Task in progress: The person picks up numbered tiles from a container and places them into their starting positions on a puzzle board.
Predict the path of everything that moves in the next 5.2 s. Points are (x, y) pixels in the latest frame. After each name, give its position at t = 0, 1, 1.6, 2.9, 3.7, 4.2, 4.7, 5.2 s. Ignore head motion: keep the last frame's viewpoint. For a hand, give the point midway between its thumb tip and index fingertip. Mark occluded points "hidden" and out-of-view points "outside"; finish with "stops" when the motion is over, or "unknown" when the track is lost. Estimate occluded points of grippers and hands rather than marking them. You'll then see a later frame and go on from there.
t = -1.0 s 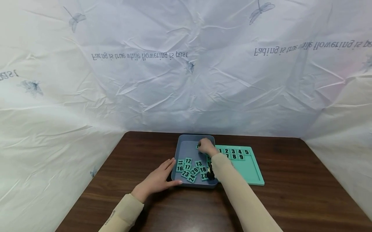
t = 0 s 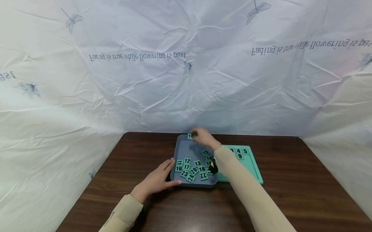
green number 10 tile: (191, 136) (226, 128) (248, 137) (248, 155) stops
right hand: (192, 137) (228, 128) (249, 137) (250, 156) (252, 154) (252, 149) (230, 136) (198, 139)

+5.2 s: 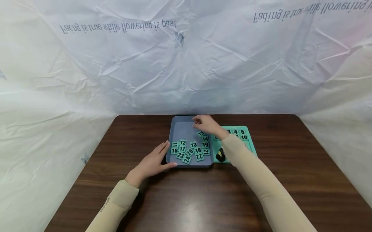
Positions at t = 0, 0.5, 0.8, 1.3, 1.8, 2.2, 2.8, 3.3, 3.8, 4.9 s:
green number 11 tile: (175, 144) (175, 144) (175, 144) (176, 143) (181, 137) (180, 139) (181, 135) (197, 128) (219, 131) (218, 144)
right hand: (193, 123) (175, 140) (174, 144) (176, 144) (181, 138) (179, 141) (179, 137) (196, 129) (218, 132) (220, 145)

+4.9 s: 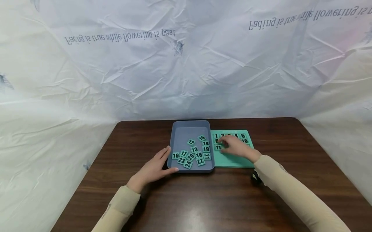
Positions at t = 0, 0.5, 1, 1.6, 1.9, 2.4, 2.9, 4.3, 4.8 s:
green number 12 tile: (191, 142) (191, 142) (191, 142) (191, 142) (191, 142) (191, 142) (191, 142) (192, 132) (212, 125)
right hand: (220, 148) (219, 148) (219, 146) (207, 124) (198, 121) (189, 132) (189, 140) (192, 132) (213, 124)

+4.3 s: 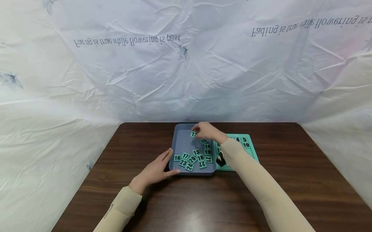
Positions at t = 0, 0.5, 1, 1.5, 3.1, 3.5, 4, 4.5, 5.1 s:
green number 12 tile: (194, 134) (214, 127) (231, 132) (231, 147) (227, 150) stops
right hand: (194, 135) (215, 127) (232, 133) (232, 148) (227, 151) (226, 145) (210, 133) (193, 140) (193, 153)

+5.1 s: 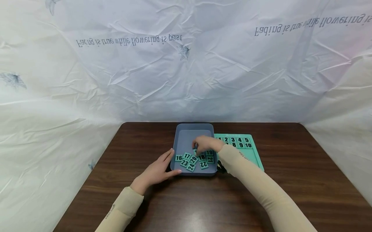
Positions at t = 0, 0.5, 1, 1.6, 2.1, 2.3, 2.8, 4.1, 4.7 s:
green number 13 tile: (197, 151) (195, 149) (194, 150) (192, 149) (204, 139) (216, 137) (235, 144) (236, 150) (236, 151)
right hand: (195, 154) (194, 152) (193, 152) (192, 150) (205, 141) (216, 138) (236, 146) (237, 152) (237, 148)

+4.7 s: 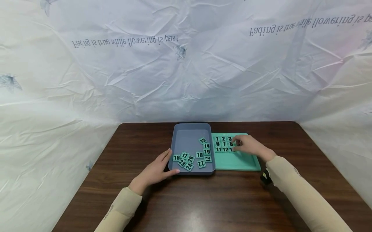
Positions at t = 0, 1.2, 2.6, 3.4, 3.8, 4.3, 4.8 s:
green number 14 tile: (207, 146) (207, 146) (200, 144) (188, 144) (186, 143) (198, 134) (229, 133)
right hand: (233, 147) (203, 139) (202, 145) (190, 147) (188, 144) (201, 134) (231, 133)

